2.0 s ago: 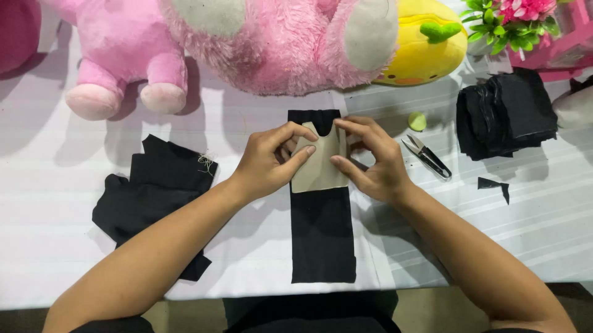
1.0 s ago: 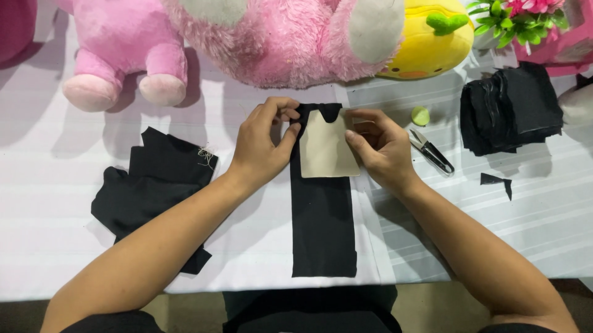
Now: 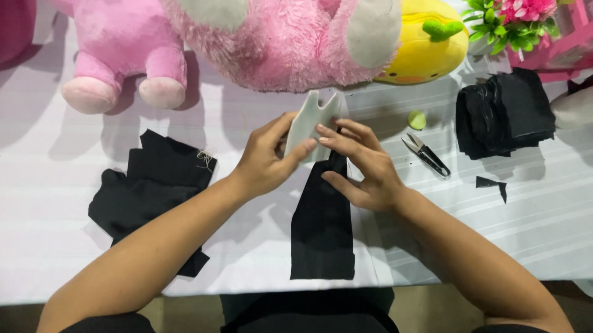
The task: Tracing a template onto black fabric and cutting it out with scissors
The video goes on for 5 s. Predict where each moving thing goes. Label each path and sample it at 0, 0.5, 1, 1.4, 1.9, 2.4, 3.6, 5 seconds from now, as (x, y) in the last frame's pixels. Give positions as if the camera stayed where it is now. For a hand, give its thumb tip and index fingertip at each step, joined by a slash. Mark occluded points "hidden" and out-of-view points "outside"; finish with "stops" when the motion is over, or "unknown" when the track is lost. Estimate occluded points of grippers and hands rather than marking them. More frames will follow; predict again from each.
white vest-shaped template: (311, 130) (317, 132) (311, 141) (344, 114) (339, 118) (336, 120) (322, 126) (311, 138)
long black fabric strip: (322, 199) (319, 197) (319, 196) (320, 196) (320, 193) (320, 191) (318, 187) (315, 185)
left hand: (312, 143)/(313, 121) (302, 136)/(306, 135) (283, 121)/(290, 113) (311, 152)/(303, 130) (301, 133)/(299, 120) (298, 136)/(303, 123) (301, 137)/(301, 118) (313, 259)/(326, 264)
right hand: (320, 173)/(320, 140) (317, 166)/(324, 133) (319, 164)/(318, 141) (361, 138)/(352, 113) (362, 141)/(348, 114) (356, 141)/(345, 116) (351, 146)/(331, 124) (318, 165)/(319, 135)

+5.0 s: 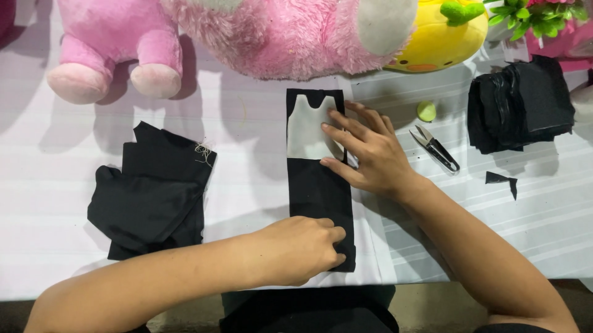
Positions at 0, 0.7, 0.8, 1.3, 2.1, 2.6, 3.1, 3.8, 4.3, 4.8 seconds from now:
left hand: (316, 256)/(329, 262) (334, 226)/(332, 218) (321, 172)/(327, 145) (304, 164)/(303, 103) (302, 160)/(295, 112) (299, 150)/(293, 109) (296, 147)/(295, 113) (294, 145)/(293, 109) (295, 145)/(297, 114) (293, 145)/(296, 117)
right hand: (322, 160)/(324, 128) (321, 162)/(320, 126) (321, 162)/(320, 125) (324, 160)/(324, 121) (324, 157)/(326, 118) (326, 157)/(326, 120) (325, 155)/(325, 121) (328, 149)/(324, 124) stops

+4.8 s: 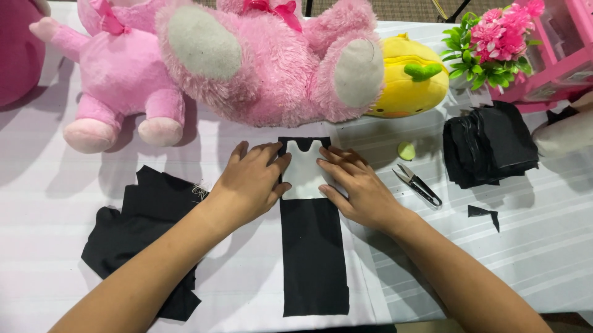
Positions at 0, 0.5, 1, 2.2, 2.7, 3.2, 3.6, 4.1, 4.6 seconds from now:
yellow-green tailor's chalk: (406, 151) (406, 151) (406, 151) (406, 151) (406, 151) (406, 151) (402, 151) (363, 146) (328, 138)
left hand: (285, 186)/(287, 160) (288, 194)/(291, 176) (303, 179)/(311, 169) (297, 184)/(317, 165) (298, 181)/(315, 164) (302, 182)/(314, 164) (301, 182)/(315, 164) (300, 185)/(317, 166) (307, 183)/(315, 166)
right hand: (319, 187)/(314, 162) (321, 187)/(315, 161) (322, 186)/(321, 150) (395, 260)/(389, 228) (422, 174)/(426, 161) (414, 166)/(419, 159) (402, 162)/(413, 145) (360, 152)/(363, 140) (325, 143)/(333, 130)

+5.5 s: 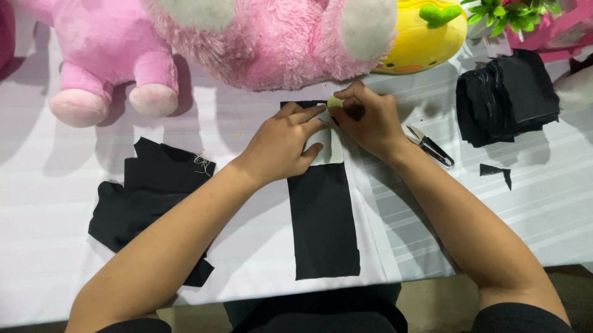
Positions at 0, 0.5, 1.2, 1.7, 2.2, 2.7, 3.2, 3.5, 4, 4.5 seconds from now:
yellow-green tailor's chalk: (335, 105) (339, 112) (346, 93) (345, 94) (345, 96) (334, 99) (337, 112) (335, 106) (342, 110) (334, 100)
right hand: (334, 111)/(335, 97) (339, 117)/(340, 104) (348, 94)/(348, 86) (344, 94)/(357, 82) (344, 95)/(354, 83) (332, 101)/(338, 90) (337, 113)/(343, 108) (336, 110)/(338, 103) (342, 108)/(342, 103) (334, 107)/(339, 96)

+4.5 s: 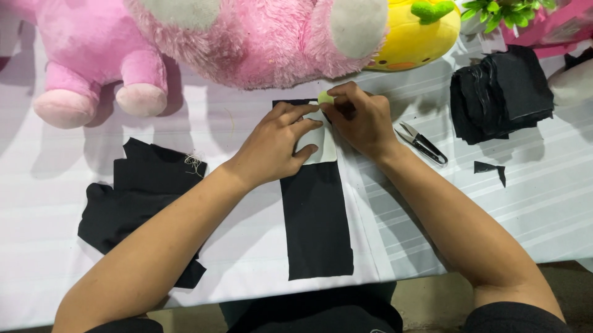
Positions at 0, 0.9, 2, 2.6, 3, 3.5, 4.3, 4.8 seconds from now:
yellow-green tailor's chalk: (326, 99) (327, 108) (329, 109) (326, 101) (337, 111) (340, 98) (325, 98) (324, 97)
right hand: (327, 106)/(331, 94) (331, 114)/(328, 101) (337, 116)/(331, 102) (333, 107)/(327, 97) (344, 110)/(337, 100) (346, 97)/(346, 88) (329, 105)/(328, 90) (331, 100)/(331, 95)

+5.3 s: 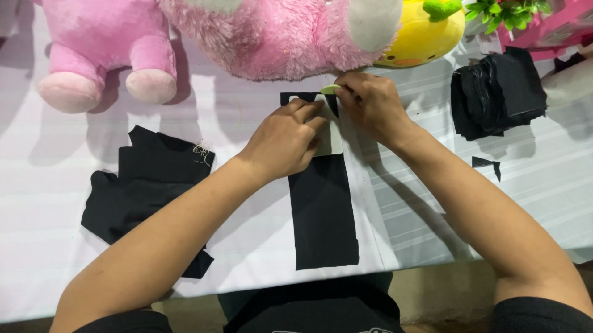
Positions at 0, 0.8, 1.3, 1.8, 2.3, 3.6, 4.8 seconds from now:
yellow-green tailor's chalk: (331, 90) (316, 91) (321, 90) (353, 102) (336, 103) (325, 157) (346, 157)
left hand: (316, 141)/(321, 124) (316, 143)/(323, 122) (313, 144)/(323, 125) (316, 142)/(322, 124) (317, 144)/(329, 123) (300, 146)/(324, 127) (302, 144)/(325, 128)
right hand: (337, 88)/(337, 88) (326, 91)/(318, 85) (331, 88)/(325, 84) (359, 105)/(358, 95) (341, 109)/(337, 95) (331, 154)/(329, 156) (357, 153)/(355, 158)

